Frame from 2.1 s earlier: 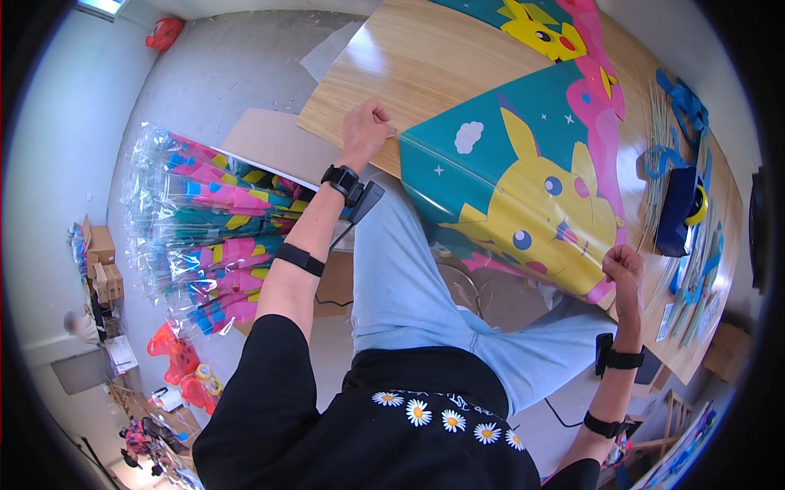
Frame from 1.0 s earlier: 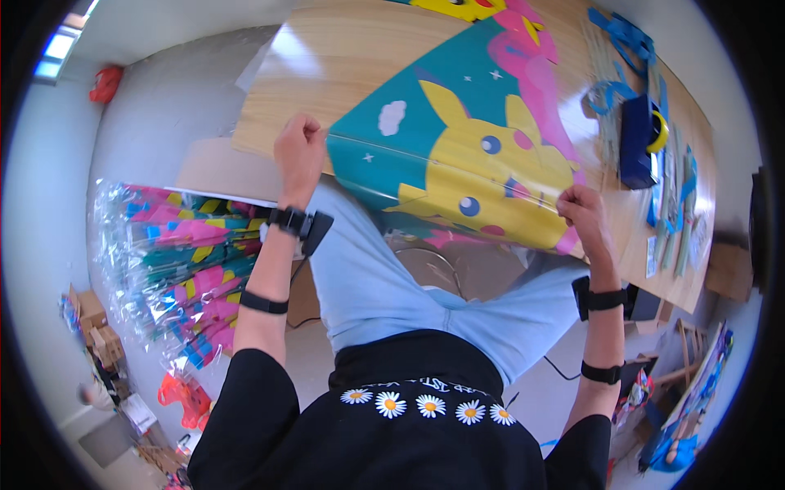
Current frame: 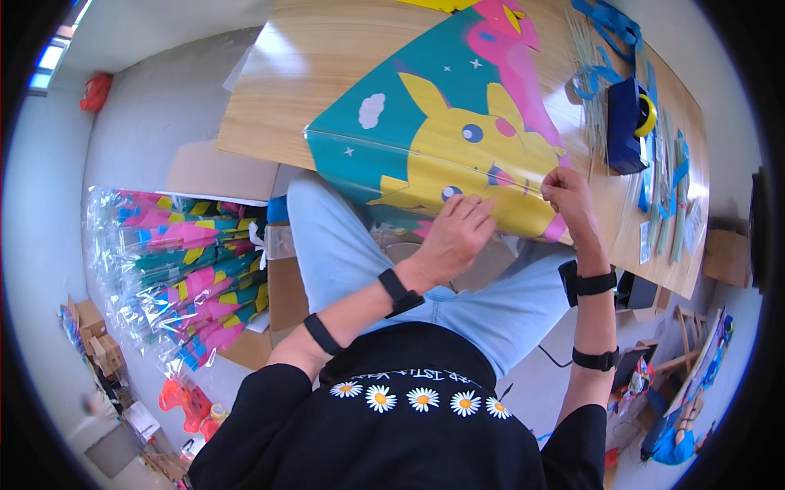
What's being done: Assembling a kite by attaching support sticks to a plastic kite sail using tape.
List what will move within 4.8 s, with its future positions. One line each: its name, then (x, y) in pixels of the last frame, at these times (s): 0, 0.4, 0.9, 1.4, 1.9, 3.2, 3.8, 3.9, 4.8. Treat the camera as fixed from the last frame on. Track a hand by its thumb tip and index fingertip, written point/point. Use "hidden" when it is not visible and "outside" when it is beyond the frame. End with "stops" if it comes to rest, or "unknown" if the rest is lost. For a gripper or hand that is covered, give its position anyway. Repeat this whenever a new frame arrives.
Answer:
thin support stick: (427, 154) (431, 157) (416, 152) (458, 166) (457, 165) (429, 154) stops
left hand: (480, 236)/(491, 220) (500, 240)/(512, 200) (482, 188)/(489, 174) (490, 153)/(494, 140) (487, 146)/(488, 139) (316, 132)/(311, 128) (315, 133)/(310, 127) (313, 133)/(308, 128) (312, 125)/(306, 120)

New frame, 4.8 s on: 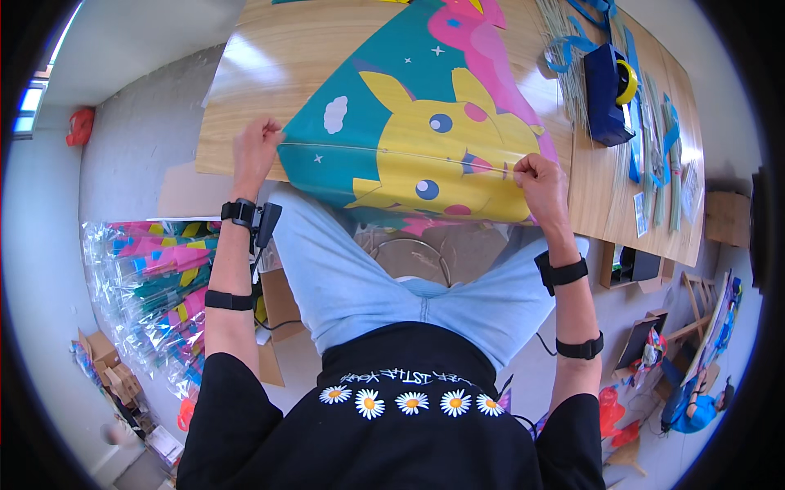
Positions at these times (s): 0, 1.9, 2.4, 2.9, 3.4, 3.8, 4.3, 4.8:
thin support stick: (402, 153) (370, 151) (369, 152) (370, 151) (370, 151) (374, 152) (376, 152) (404, 153)
left hand: (282, 136)/(275, 132) (484, 162)/(482, 147) (484, 163)/(482, 149) (484, 163)/(481, 149) (482, 165)/(480, 151) (484, 168)/(480, 151) (482, 165)/(480, 150) (459, 156)/(459, 143)
right hand: (518, 176)/(520, 173) (518, 173)/(517, 170) (516, 173)/(516, 173) (512, 173)/(516, 172) (513, 174)/(516, 172) (516, 173)/(520, 173) (535, 180)/(539, 178) (504, 181)/(510, 174)

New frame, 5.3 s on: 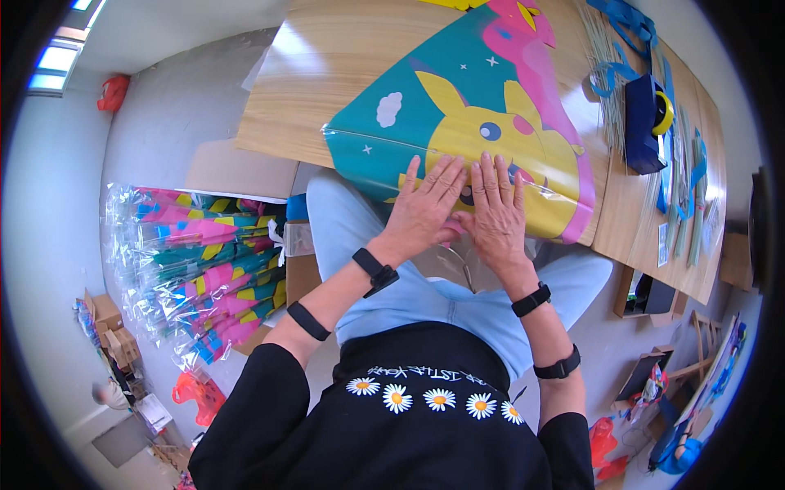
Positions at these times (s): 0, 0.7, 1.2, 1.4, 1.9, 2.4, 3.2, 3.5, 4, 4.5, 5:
clear tape strip: hidden hidden hidden hidden hidden hidden (654, 217) (636, 239) (626, 235) (614, 239) (521, 168)
left hand: (458, 234)/(464, 172) (388, 195)/(367, 135) (390, 202)/(373, 136) (389, 200)/(374, 135) (402, 183)/(392, 138) (492, 246)/(514, 218) (488, 243)/(509, 216) (585, 220)/(587, 207) (647, 160)/(643, 161) (624, 163)/(621, 156) (357, 90)/(359, 92)
right hand: (455, 216)/(477, 164) (459, 214)/(478, 163) (457, 216)/(487, 166) (490, 218)/(529, 175) (589, 202)/(594, 194) (659, 156)/(660, 159) (642, 284)/(635, 286) (611, 311)/(611, 312) (599, 305)/(600, 303) (598, 314)/(599, 313) (600, 232)/(603, 223)

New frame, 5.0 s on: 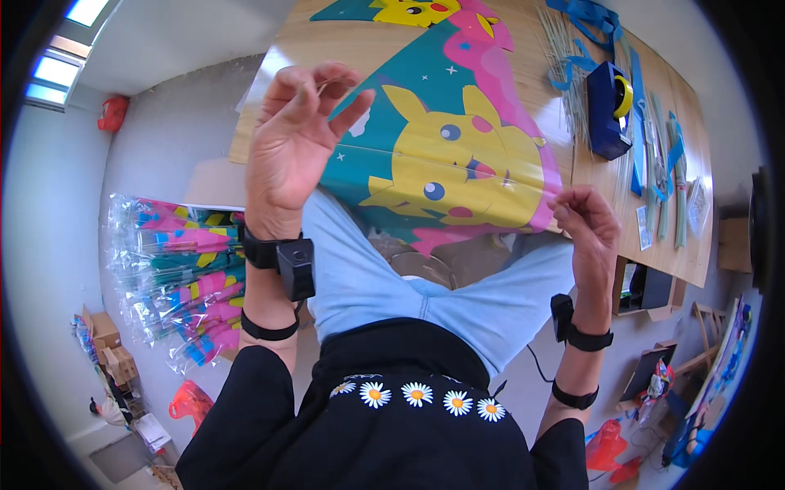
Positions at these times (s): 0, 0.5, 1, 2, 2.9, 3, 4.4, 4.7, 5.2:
clear tape strip: (454, 145) (431, 154) (462, 159) (479, 174) (481, 174) (481, 174) (507, 178) stops
left hand: (306, 90)/(309, 92) (304, 128)/(297, 117) (361, 135)/(356, 131) (396, 156)/(387, 144) (396, 155)/(391, 143) (395, 155)/(390, 142) (456, 174)/(454, 168) (449, 175)/(447, 169) (479, 206)/(485, 196)
right hand: (560, 209)/(561, 200) (559, 182)/(559, 173) (562, 177)/(563, 176) (552, 192)/(556, 186) (556, 194)/(562, 184) (557, 194)/(562, 184) (554, 186)/(557, 179) (559, 191)/(560, 184) (563, 185)/(561, 183)

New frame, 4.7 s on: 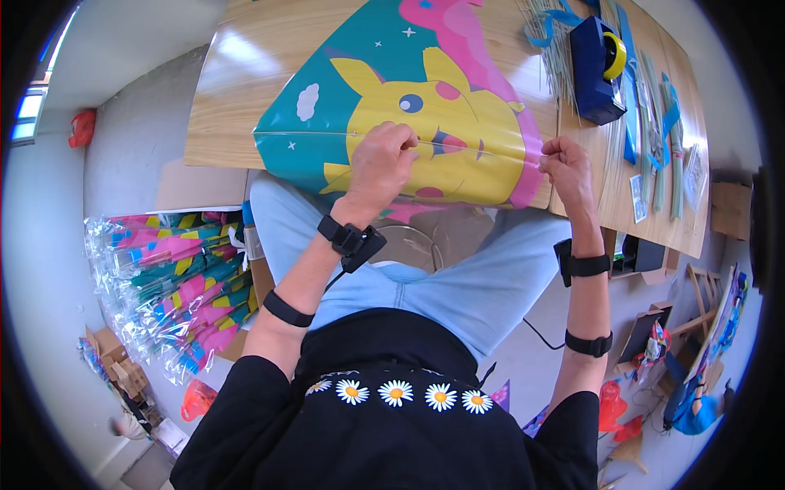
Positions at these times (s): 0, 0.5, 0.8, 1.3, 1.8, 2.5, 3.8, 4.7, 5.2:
clear tape strip: (478, 151) (483, 153) (484, 153) (492, 152) (492, 151) (514, 147) (507, 156) stops
left hand: (414, 152)/(411, 146) (451, 184)/(456, 174) (456, 186)/(463, 164) (470, 210)/(478, 158) (475, 206)/(481, 159) (511, 166)/(507, 152) (486, 213)/(495, 159) (480, 215)/(495, 160) (479, 214)/(495, 160)
right hand: (543, 160)/(543, 153) (547, 154)/(544, 152) (543, 157)/(542, 157) (539, 158)/(542, 156) (538, 154)/(542, 151) (522, 131)/(515, 140) (539, 162)/(540, 153) (558, 162)/(565, 161) (540, 190)/(550, 182)

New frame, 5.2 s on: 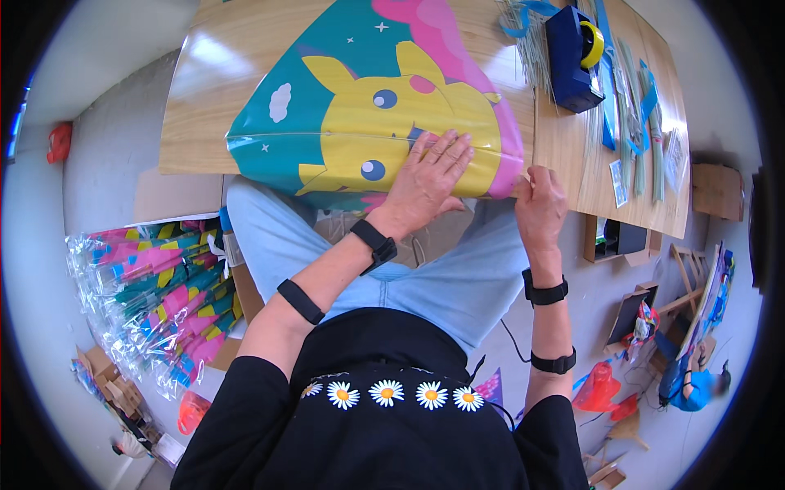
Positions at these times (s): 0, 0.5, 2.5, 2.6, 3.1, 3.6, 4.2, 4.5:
Pikachu kite sail: (365, 122) (365, 122) (365, 122) (365, 122) (365, 122) (346, 128) (330, 128) (321, 127)
clear tape strip: (488, 152) hidden (453, 142) (453, 142) (453, 142) hidden hidden hidden
right hand: (519, 180)/(529, 172) (444, 201)/(480, 145) (471, 189)/(509, 152) (477, 189)/(515, 153) (493, 171)/(524, 146) (344, 153)/(340, 116) (258, 125)/(252, 103) (241, 121)/(245, 110)

